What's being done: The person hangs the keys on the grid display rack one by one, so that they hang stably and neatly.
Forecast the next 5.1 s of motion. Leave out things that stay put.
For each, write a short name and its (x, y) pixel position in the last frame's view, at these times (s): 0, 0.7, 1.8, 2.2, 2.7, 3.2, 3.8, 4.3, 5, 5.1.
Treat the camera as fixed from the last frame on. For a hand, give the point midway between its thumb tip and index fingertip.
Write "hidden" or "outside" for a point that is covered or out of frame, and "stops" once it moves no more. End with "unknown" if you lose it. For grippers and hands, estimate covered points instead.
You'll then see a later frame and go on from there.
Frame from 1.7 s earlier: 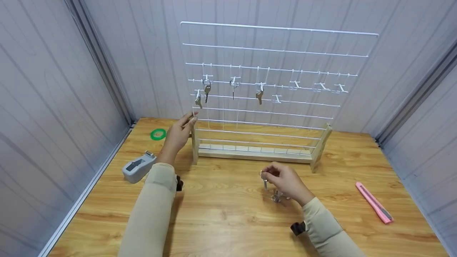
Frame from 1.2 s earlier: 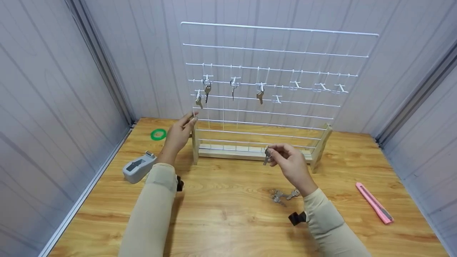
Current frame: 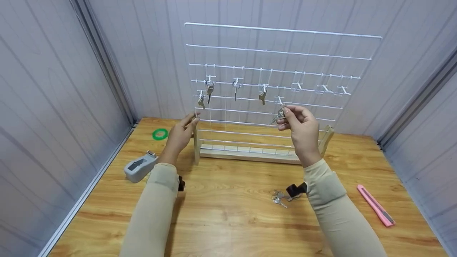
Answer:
silver key on ring: (278, 193) (278, 193) (278, 193) (278, 193) (278, 194) (275, 194) (274, 197) (273, 198) (274, 185) (275, 180)
right hand: (282, 107) (279, 108) (280, 152) (277, 172) (277, 190) (274, 193) (273, 195) (269, 192) (269, 174) (270, 171)

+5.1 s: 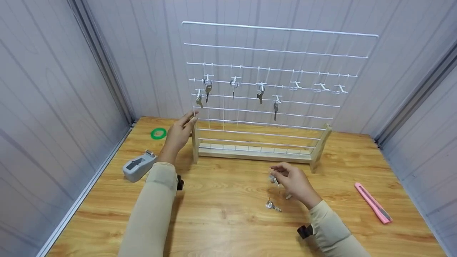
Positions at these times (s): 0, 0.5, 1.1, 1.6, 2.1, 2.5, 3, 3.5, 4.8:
silver key on ring: (273, 178) (284, 154) (293, 131) (302, 110) (302, 102) (299, 98) (295, 93) stops
right hand: (268, 169) (279, 145) (289, 121) (299, 99) (301, 90) (297, 88) (293, 87) (293, 96) (268, 199)

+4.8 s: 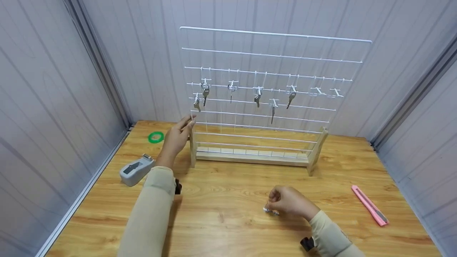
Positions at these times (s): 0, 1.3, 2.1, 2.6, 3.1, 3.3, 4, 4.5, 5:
silver key on ring: (270, 210) (267, 209) (265, 206) (274, 178) (287, 155) (295, 140) (318, 108) (319, 105) (315, 104)
right hand: (266, 202) (263, 208) (261, 198) (268, 171) (283, 146) (293, 133) (320, 100) (321, 95) (317, 96)

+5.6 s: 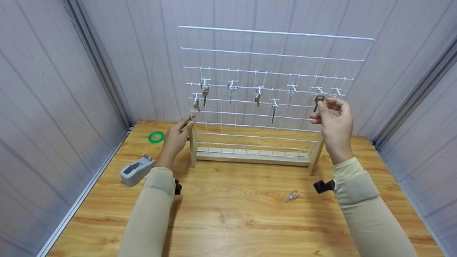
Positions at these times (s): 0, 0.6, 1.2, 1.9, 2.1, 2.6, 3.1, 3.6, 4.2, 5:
silver key on ring: (292, 196) (292, 196) (292, 196) (290, 198) (290, 197) (288, 195) (289, 195) (290, 198) (292, 199) (292, 163)
right hand: (320, 100) (303, 128) (287, 176) (293, 196) (291, 196) (288, 195) (286, 193) (285, 194) (287, 189) (292, 161)

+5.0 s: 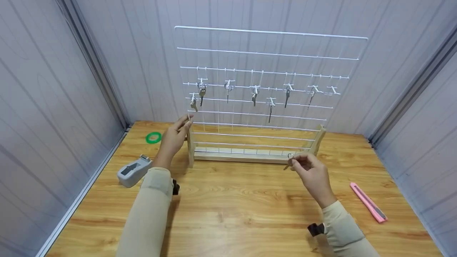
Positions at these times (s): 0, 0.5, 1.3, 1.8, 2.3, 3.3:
silver key on ring: (289, 161) (298, 154) (327, 118) (335, 106) (333, 102) (329, 98)
right hand: (289, 159) (300, 148) (329, 110) (337, 99) (335, 95) (319, 124)

